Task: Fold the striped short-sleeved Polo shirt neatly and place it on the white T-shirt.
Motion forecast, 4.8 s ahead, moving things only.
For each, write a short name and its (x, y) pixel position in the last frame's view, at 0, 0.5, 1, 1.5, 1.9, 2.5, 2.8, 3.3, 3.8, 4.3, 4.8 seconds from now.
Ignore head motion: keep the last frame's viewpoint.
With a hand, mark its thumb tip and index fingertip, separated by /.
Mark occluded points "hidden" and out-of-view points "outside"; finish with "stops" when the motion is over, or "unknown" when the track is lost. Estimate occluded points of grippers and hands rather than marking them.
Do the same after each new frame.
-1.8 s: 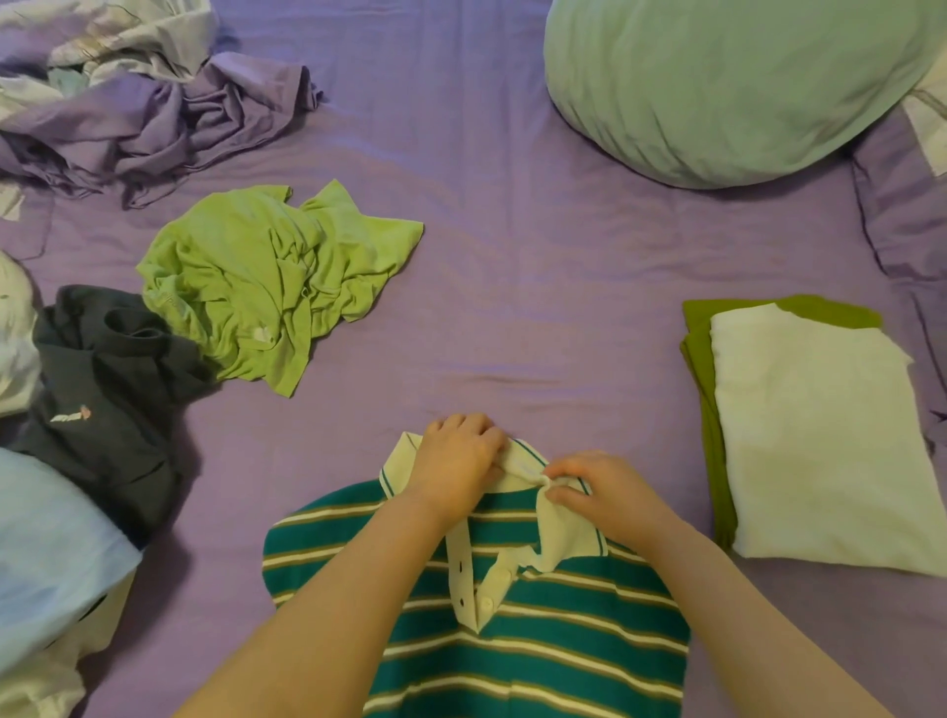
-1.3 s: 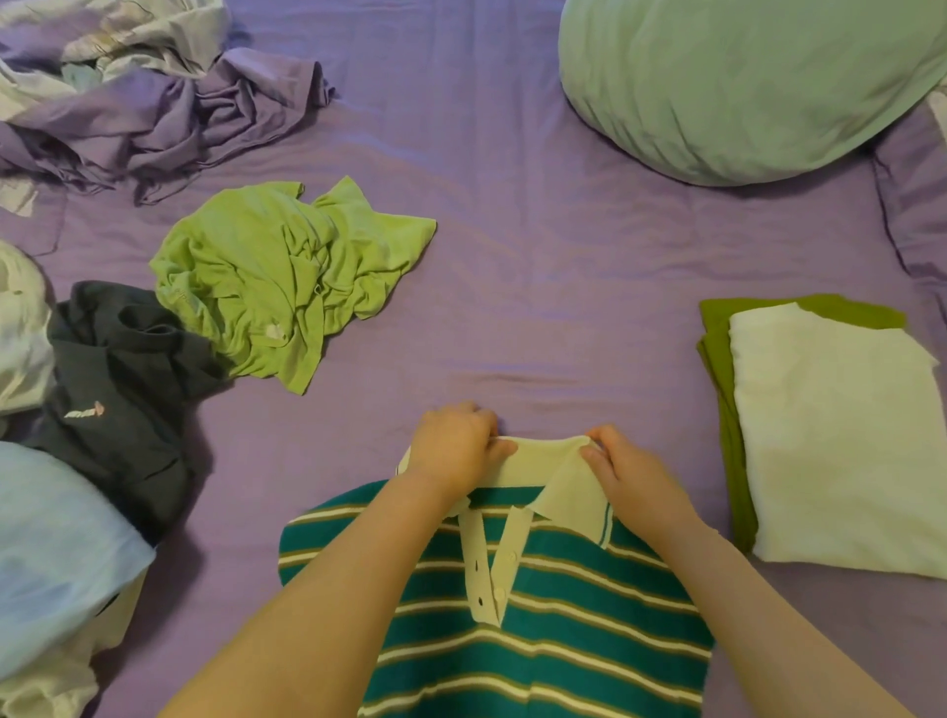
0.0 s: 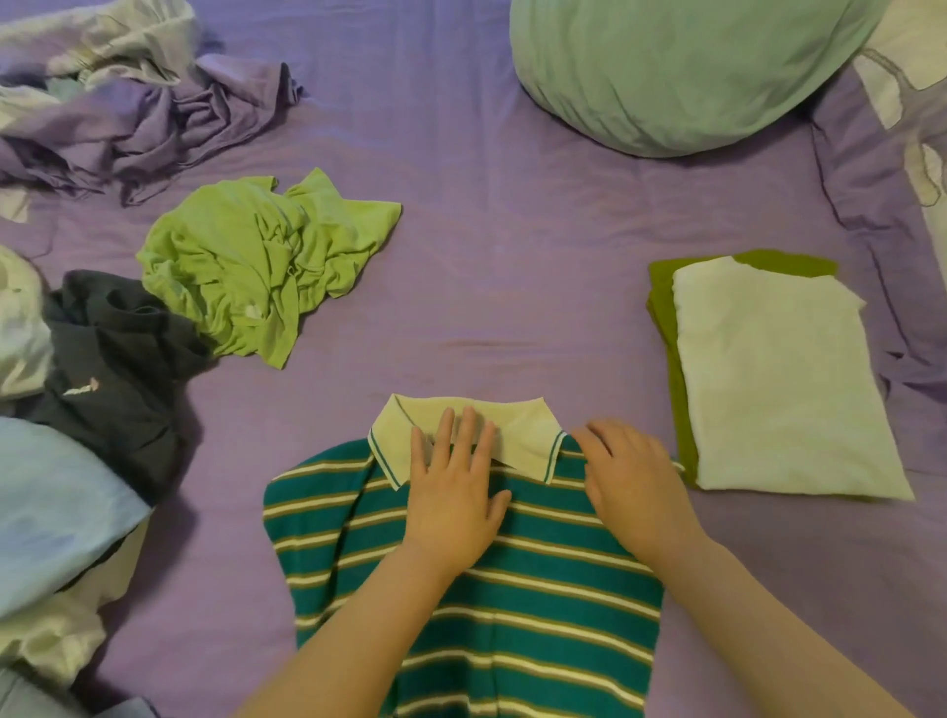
green striped polo shirt: (481, 600) (475, 613) (467, 615) (465, 613) (465, 611) (464, 607) stops
left hand: (510, 481)/(490, 411) (432, 526)/(454, 496) (450, 527)/(462, 517) (455, 525)/(460, 515) (465, 523)/(470, 502) (455, 519)/(466, 506) (457, 512)/(457, 496) (437, 490)/(446, 475) (456, 480)/(457, 475) (459, 485)/(463, 475) (462, 485)/(469, 476)
right hand: (599, 483)/(583, 441) (513, 431)/(492, 404) (457, 529)/(455, 527) (462, 524)/(450, 522) (465, 517)/(456, 511) (465, 530)/(454, 515) (463, 530)/(451, 524) (467, 493)/(462, 480) (458, 484)/(452, 489) (464, 483)/(455, 482) (463, 489)/(461, 479)

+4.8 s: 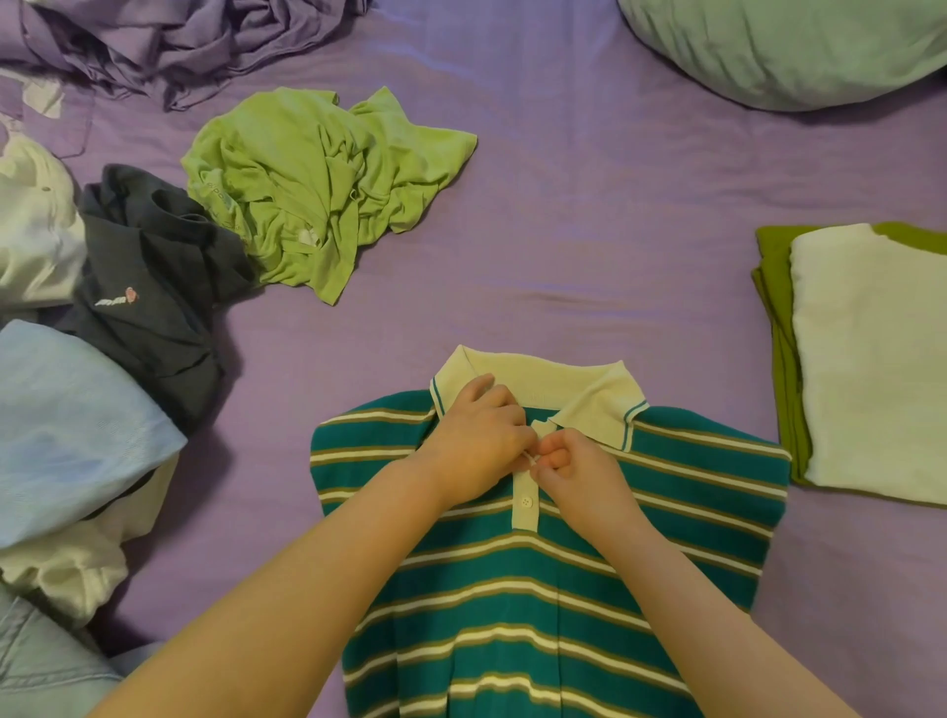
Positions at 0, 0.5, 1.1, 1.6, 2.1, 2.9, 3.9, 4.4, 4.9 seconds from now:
green striped polo shirt: (533, 580) (531, 579) (531, 579) (527, 584) (542, 609) (548, 637) (538, 682) (540, 697) (538, 671)
left hand: (532, 453)/(536, 444) (527, 462)/(523, 460) (529, 453)/(531, 442) (510, 477)/(507, 425) (505, 707)/(481, 621) outside outside outside outside
right hand: (533, 457)/(532, 446) (530, 454)/(528, 456) (534, 449)/(530, 443) (539, 501)/(540, 463) (579, 698)/(589, 622) outside outside outside outside

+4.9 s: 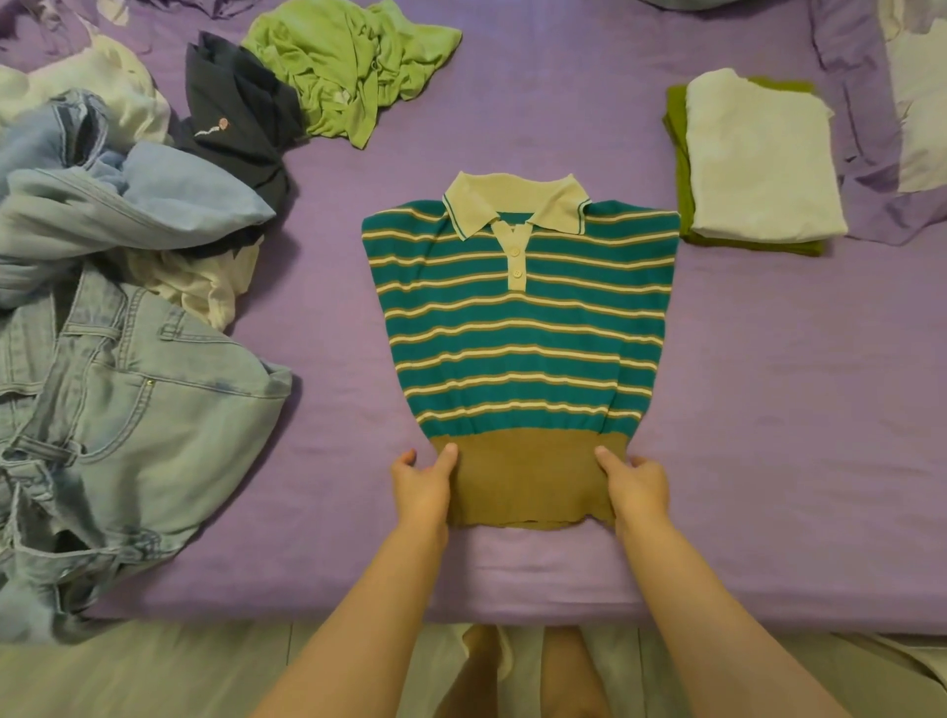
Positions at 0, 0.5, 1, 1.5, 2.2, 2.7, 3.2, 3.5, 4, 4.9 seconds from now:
green striped polo shirt: (521, 348) (524, 357) (523, 352) (531, 291) (532, 252) (524, 257) (524, 259) (525, 264) (522, 261) (513, 268)
left hand: (450, 446)/(416, 450) (433, 472)/(418, 454) (444, 483)/(463, 460) (469, 330)/(473, 356) (437, 190)/(429, 207) (432, 276)/(409, 248) (404, 296)/(360, 272) (393, 288)/(378, 284) (489, 304)/(497, 281) (678, 342)/(653, 292)
right hand: (602, 446)/(625, 457) (611, 488)/(635, 467) (607, 510)/(597, 497) (599, 319)/(593, 327) (612, 181)/(612, 194) (609, 285)/(632, 249) (586, 311)/(583, 287) (525, 365)/(499, 335) (528, 323)/(529, 297) (634, 246)/(631, 206)

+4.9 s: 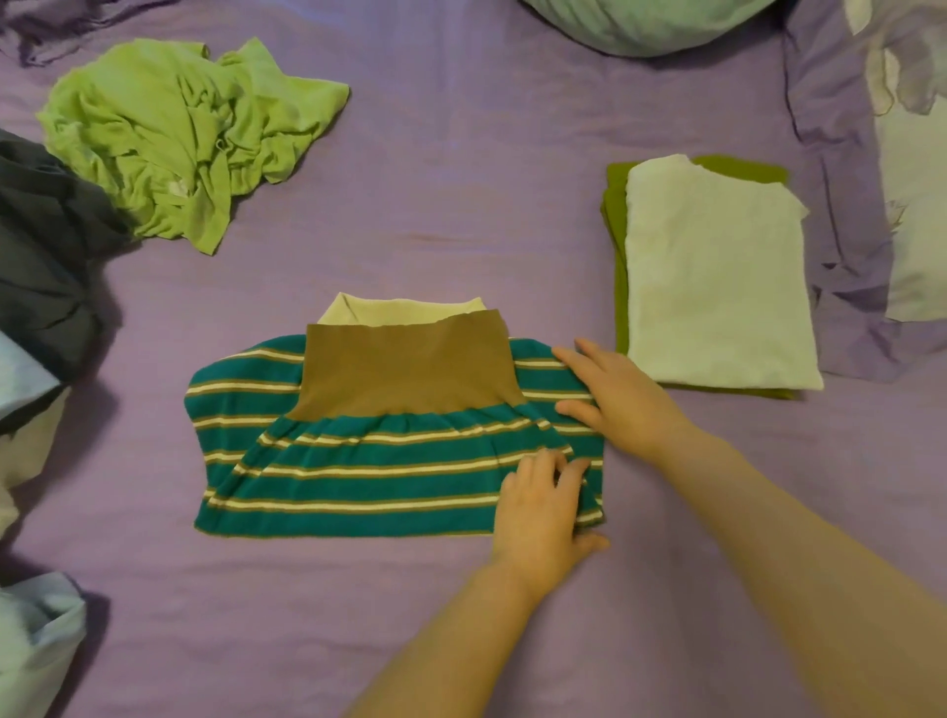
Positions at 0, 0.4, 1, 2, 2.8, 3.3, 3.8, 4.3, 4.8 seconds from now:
green striped polo shirt: (402, 426) (400, 421) (397, 432) (376, 431) (370, 429) (490, 354) (689, 288) (663, 308) (714, 298)
left hand: (609, 537)/(583, 455) (546, 468)/(547, 454) (327, 428)/(316, 426) (208, 460)/(161, 414) (255, 390)/(264, 408) (394, 288)/(408, 294) (686, 174)/(695, 213) (668, 245)/(649, 243) (519, 320)/(508, 303)
right hand: (557, 399)/(555, 340) (528, 360)/(518, 344) (367, 372)/(354, 331) (263, 368)/(275, 314) (335, 393)/(352, 397) (531, 298)/(528, 280) (843, 198)/(841, 170) (780, 281)/(811, 248) (657, 279)/(664, 246)

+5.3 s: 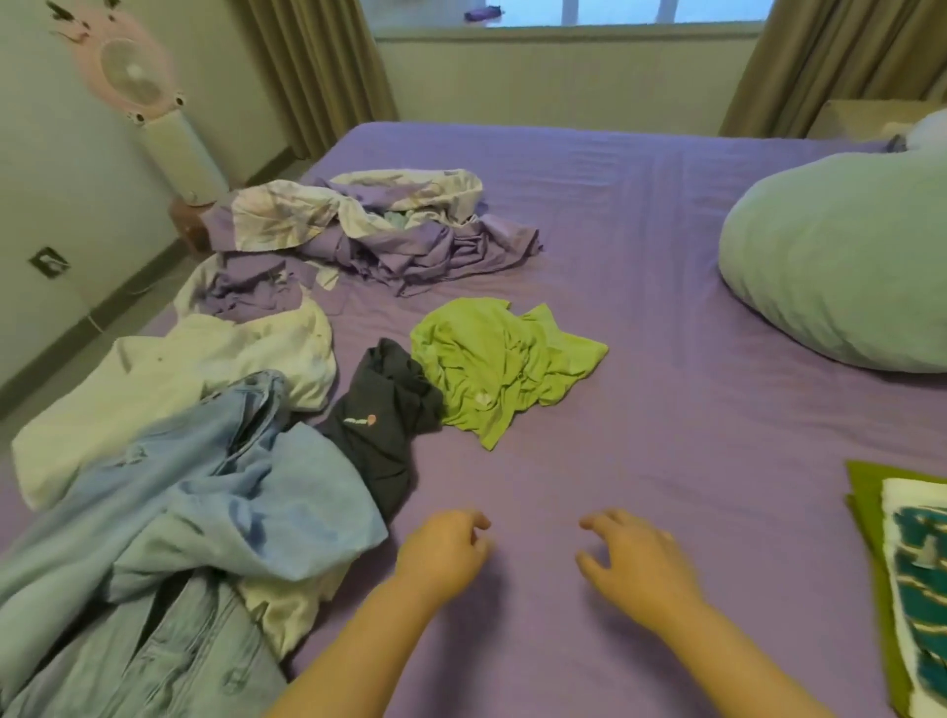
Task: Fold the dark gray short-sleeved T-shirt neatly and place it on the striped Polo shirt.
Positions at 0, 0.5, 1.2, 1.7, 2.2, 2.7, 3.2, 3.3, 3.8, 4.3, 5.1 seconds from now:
dark gray T-shirt: (382, 417) (378, 413) (411, 384) hidden hidden hidden hidden hidden hidden hidden hidden
left hand: (487, 530)/(488, 515) (345, 505)/(355, 480) (422, 335)/(432, 330) unknown
right hand: (576, 540)/(573, 506) (374, 440)/(414, 408) (468, 208)/(474, 219) unknown

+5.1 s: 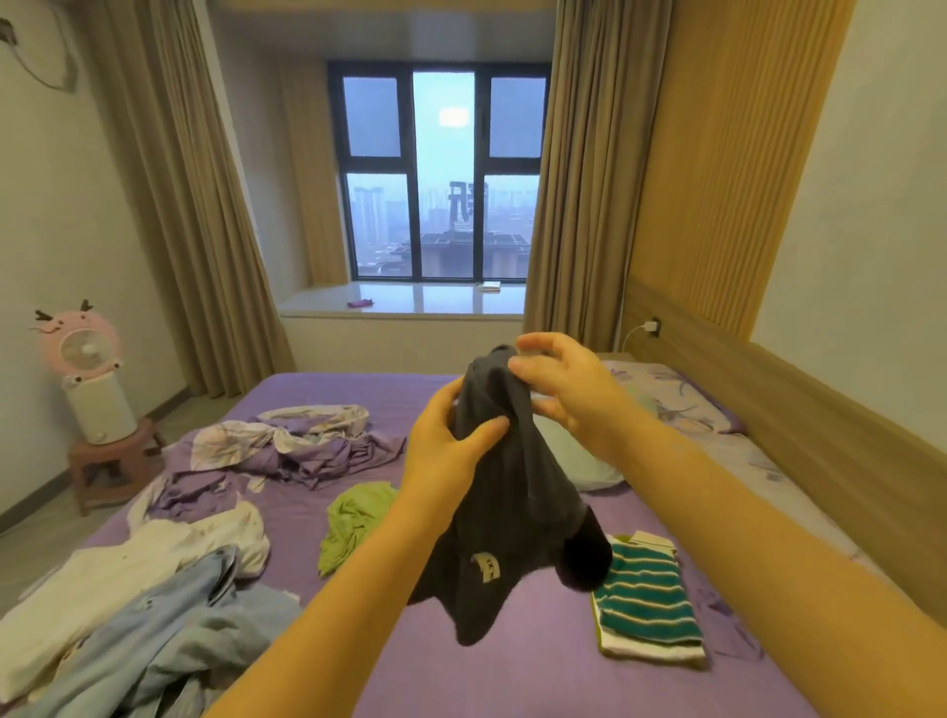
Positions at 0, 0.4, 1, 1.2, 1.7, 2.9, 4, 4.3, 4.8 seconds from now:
dark gray T-shirt: (506, 503) (515, 588) (500, 625) (497, 633) (516, 634) (548, 645) (467, 628) (519, 643) (489, 631)
left hand: (505, 415)/(483, 377) (491, 441)/(477, 421) (508, 541)/(513, 535) (480, 510)/(480, 517) (497, 522)/(506, 526) (524, 567)/(520, 585) (413, 509)/(403, 501) (518, 550)/(506, 541) (461, 506)/(469, 528)
right hand: (506, 360)/(512, 339) (513, 478)/(522, 460) (524, 524)/(511, 475) (530, 529)/(516, 491) (573, 492)/(557, 508) (554, 475)/(546, 500) (518, 511)/(508, 496) (514, 510)/(506, 493) (568, 554)/(573, 539)

